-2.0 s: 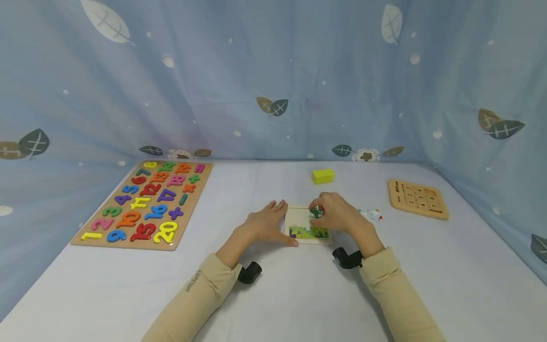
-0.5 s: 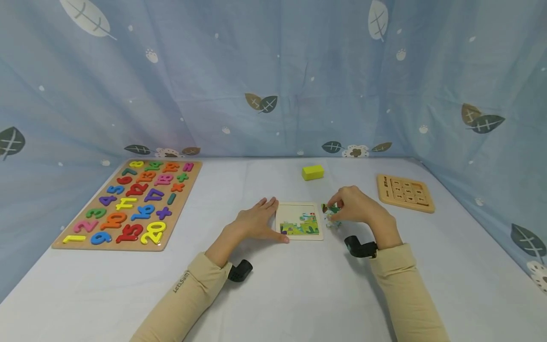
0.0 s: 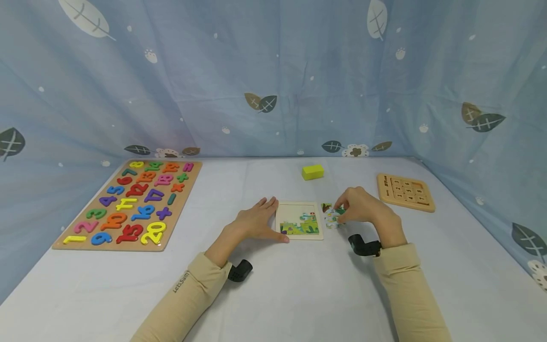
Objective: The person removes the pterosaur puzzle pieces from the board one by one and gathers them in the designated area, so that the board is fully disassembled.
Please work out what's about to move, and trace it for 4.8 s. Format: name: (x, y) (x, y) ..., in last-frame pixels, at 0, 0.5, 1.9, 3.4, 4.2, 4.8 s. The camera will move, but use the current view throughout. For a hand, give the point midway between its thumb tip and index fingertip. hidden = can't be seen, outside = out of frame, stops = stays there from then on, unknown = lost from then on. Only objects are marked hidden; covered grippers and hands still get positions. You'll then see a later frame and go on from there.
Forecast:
teal and white jigsaw piece: (341, 211) (348, 214) (349, 218) (351, 224) stops
right hand: (336, 218) (344, 224) (346, 228) (336, 214) (304, 216) (304, 221)

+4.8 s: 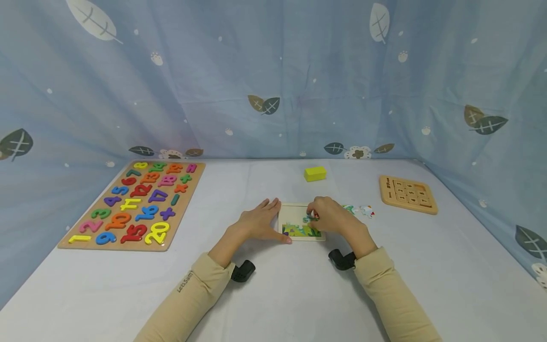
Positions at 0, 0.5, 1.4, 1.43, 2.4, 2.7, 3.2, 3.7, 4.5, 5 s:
pale blue jigsaw piece with red spot: (311, 217) (312, 215) (341, 211) (343, 211) (363, 219) (364, 221) (364, 223) (364, 223) (368, 224) (370, 224)
right hand: (307, 222) (306, 220) (338, 215) (339, 215) (360, 223) (364, 225) (364, 228) (364, 226) (330, 222) (304, 221)

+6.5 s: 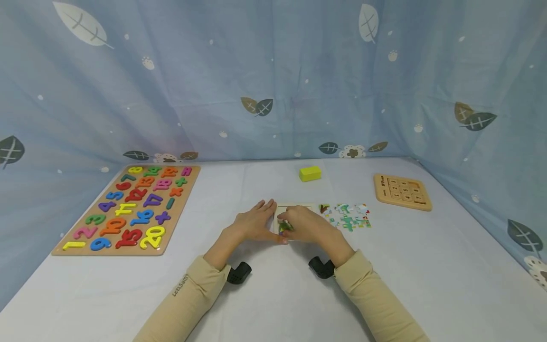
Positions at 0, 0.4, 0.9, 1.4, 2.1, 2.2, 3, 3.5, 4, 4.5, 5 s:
green corner jigsaw piece with dark purple patch: (285, 226) (286, 226) (287, 226) (288, 224) (298, 219) (303, 219) (330, 235) (332, 237) stops
right hand: (279, 231) (280, 233) (281, 234) (284, 235) (294, 227) (298, 227) (328, 242) (330, 242) (330, 242) (326, 228) (294, 228)

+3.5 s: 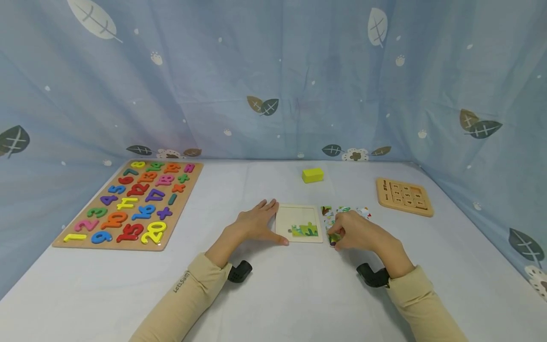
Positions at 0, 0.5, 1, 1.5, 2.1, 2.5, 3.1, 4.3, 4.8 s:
right hand: (331, 244) (332, 244) (328, 230) (296, 228) (293, 235) (297, 234) (297, 233) (292, 233) (292, 236)

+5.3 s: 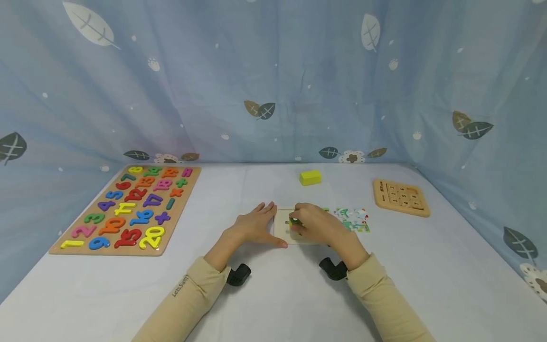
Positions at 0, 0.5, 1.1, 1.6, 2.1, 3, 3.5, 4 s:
green grassy edge jigsaw piece: (295, 221) (319, 221) (344, 227) (353, 235) (353, 239) (353, 241) hidden hidden
right hand: (291, 229) (314, 228) (339, 235) (348, 243) (349, 247) (347, 247) (333, 236) (308, 231)

